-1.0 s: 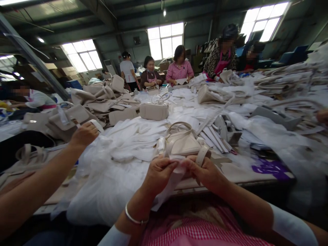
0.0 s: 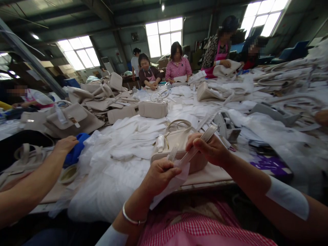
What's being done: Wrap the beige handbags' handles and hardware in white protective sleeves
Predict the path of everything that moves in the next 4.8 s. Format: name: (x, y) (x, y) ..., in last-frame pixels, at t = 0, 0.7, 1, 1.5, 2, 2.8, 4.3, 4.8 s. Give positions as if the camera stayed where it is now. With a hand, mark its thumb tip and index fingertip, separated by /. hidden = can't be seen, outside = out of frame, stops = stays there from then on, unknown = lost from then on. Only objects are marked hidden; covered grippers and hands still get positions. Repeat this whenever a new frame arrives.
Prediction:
beige handbag: (178, 148) (173, 151) (174, 150) (174, 152) (186, 150) (185, 153) (182, 150) (180, 154)
long white protective sleeve: (172, 183) (183, 179) (172, 186) (169, 190) (168, 185) (167, 183) (158, 144) (155, 150)
left hand: (180, 169)/(180, 175) (180, 169)/(182, 179) (173, 165)/(174, 162) (171, 167)/(174, 171) (168, 166)/(171, 171) (166, 159)/(168, 165) (169, 119)/(168, 121) (167, 119)/(166, 121)
right hand: (194, 141)/(187, 154) (188, 137)/(185, 140) (183, 134)/(178, 139) (182, 129)/(171, 139) (171, 146)/(160, 150) (169, 139)/(161, 148) (172, 111)/(170, 114) (168, 113)/(165, 120)

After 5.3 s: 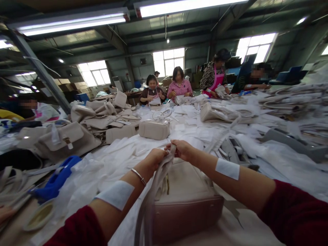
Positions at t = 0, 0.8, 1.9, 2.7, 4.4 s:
beige handbag: (186, 198) (188, 202) outside outside (226, 180)
long white protective sleeve: (151, 195) (157, 201) outside outside outside
left hand: (172, 153)/(171, 155) (166, 159)/(170, 173) (176, 206)/(176, 210) outside (178, 228)/(183, 218)
right hand: (172, 141)/(169, 145) (176, 140)/(172, 145) (183, 169)/(169, 169) (187, 168)/(183, 170) (184, 229)/(165, 224)

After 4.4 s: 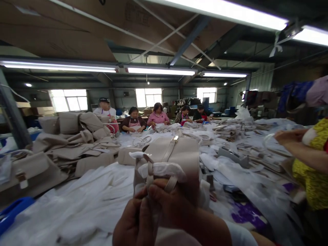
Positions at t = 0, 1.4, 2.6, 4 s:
beige handbag: (172, 167) (170, 185) (172, 177) (168, 185)
long white protective sleeve: (155, 219) (156, 245) (158, 237) (167, 232)
left hand: (148, 199)/(153, 201) (157, 196)/(157, 208) (156, 192)/(162, 192) (174, 194)/(173, 205)
right hand: (149, 187)/(141, 195) (170, 209)/(173, 214) (176, 192)/(174, 192) (177, 235)/(173, 228)

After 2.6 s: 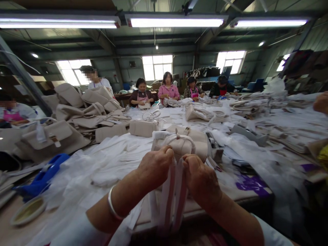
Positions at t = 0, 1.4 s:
beige handbag: (182, 149) (178, 156)
long white protective sleeve: (167, 195) (175, 192)
left hand: (166, 160)/(171, 161) (184, 164)/(182, 172)
right hand: (186, 163)/(184, 162) (186, 196)/(181, 190)

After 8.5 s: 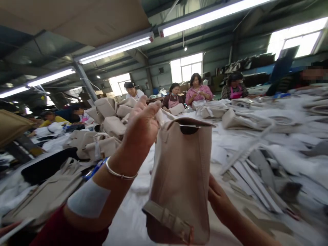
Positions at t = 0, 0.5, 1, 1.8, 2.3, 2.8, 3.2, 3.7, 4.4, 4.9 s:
beige handbag: (180, 181) (206, 232) outside outside (214, 234) outside outside outside outside (207, 222)
right hand: (201, 183)/(193, 170) (253, 211)/(247, 212) (246, 225)/(232, 208) (260, 221)/(252, 213) outside/(250, 221) (272, 240)/(254, 229) (256, 221)/(240, 206) unknown

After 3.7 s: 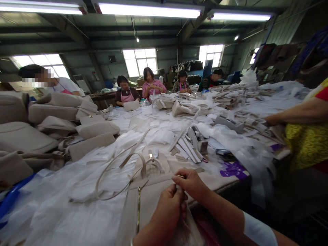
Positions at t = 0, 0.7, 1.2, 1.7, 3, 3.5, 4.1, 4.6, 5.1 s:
beige handbag: (154, 208) (156, 208) (152, 189) (150, 194) (148, 188) (150, 193) (153, 202) (153, 224) (154, 217)
small white wrapping sheet: hidden hidden hidden hidden (165, 134) (168, 128) (181, 181) (180, 198) (179, 192)
left hand: (185, 184)/(185, 193) (189, 192)/(189, 195) unknown

